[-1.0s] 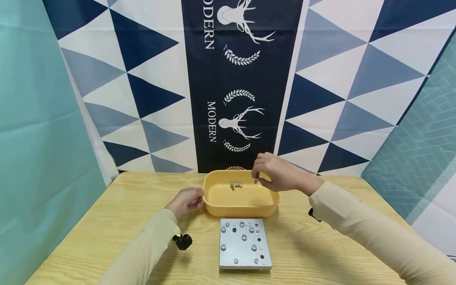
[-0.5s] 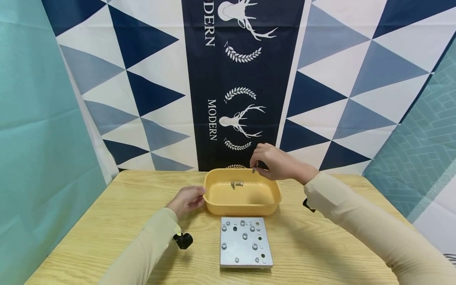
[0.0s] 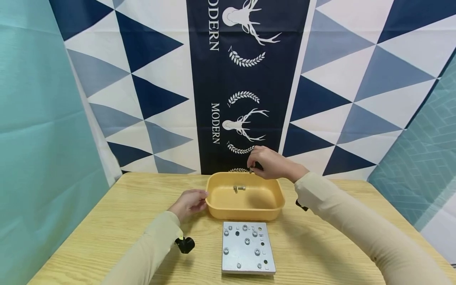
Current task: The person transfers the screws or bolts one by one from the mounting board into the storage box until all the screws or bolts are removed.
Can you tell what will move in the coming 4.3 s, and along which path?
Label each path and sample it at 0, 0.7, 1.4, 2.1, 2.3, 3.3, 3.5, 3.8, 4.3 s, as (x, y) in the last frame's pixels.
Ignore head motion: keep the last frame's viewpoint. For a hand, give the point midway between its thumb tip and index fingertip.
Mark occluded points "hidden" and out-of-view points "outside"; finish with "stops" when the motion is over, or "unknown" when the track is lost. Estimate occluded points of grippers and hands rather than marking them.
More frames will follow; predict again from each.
silver bolt: (251, 169) (241, 167) (234, 168) (226, 201) stops
right hand: (257, 168) (247, 168) (244, 172) (247, 175) (249, 178) (259, 216) (260, 224) (262, 233) (265, 249)

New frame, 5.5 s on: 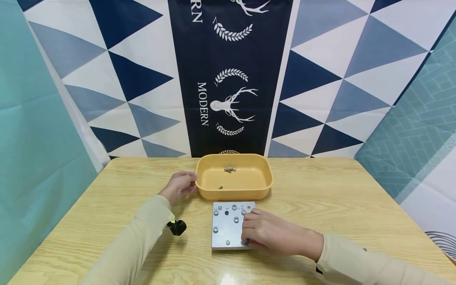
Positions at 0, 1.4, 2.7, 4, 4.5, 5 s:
silver bolt: (248, 241) (248, 242) (246, 233) (244, 207) (244, 198) (242, 189)
right hand: (253, 243) (251, 242) (253, 232) (251, 205) (250, 198) (248, 188)

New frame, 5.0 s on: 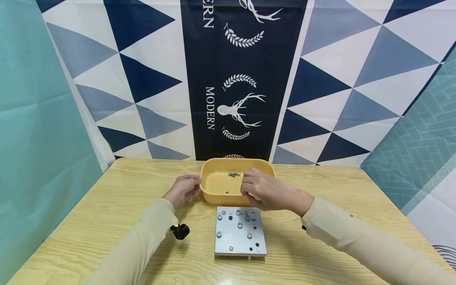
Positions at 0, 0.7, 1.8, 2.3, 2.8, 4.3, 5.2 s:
silver bolt: (247, 196) (245, 184) (237, 166) (234, 161) (232, 161) hidden hidden
right hand: (253, 195) (251, 183) (244, 165) (242, 160) (239, 161) (244, 194) (238, 219)

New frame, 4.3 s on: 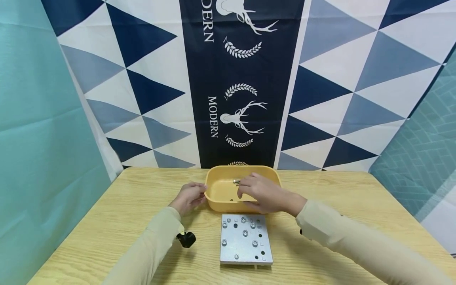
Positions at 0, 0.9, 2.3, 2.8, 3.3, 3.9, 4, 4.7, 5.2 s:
silver bolt: (237, 256) (237, 256) (236, 256) (236, 256) (235, 254) (237, 250) (238, 249) (243, 225) (245, 215)
right hand: (248, 201) (242, 226) (241, 260) (242, 258) (242, 256) (243, 248) (244, 248) (248, 225) (250, 216)

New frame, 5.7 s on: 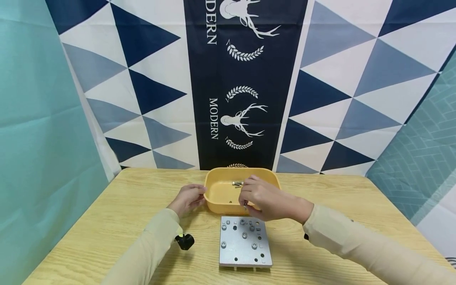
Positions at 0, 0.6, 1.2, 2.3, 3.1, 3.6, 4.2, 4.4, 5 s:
silver bolt: (245, 206) (247, 194) (244, 185) (239, 170) (237, 168) (230, 188) hidden hidden hidden
right hand: (252, 206) (254, 195) (250, 185) (245, 167) (242, 168) (247, 179) (251, 199) (250, 206) (247, 223)

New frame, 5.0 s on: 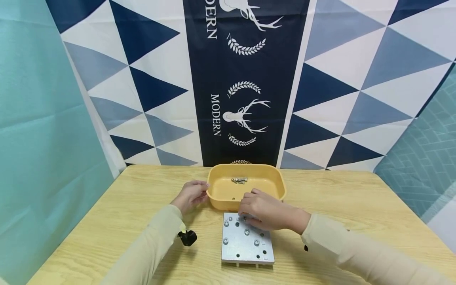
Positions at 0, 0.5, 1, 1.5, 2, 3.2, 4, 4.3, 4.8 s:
silver bolt: (245, 219) (244, 219) (245, 218) (244, 218) (245, 217) (245, 209) (244, 204) (244, 200) (243, 192)
right hand: (250, 220) (250, 221) (249, 219) (249, 219) (250, 219) (250, 208) (250, 203) (249, 198) (248, 191)

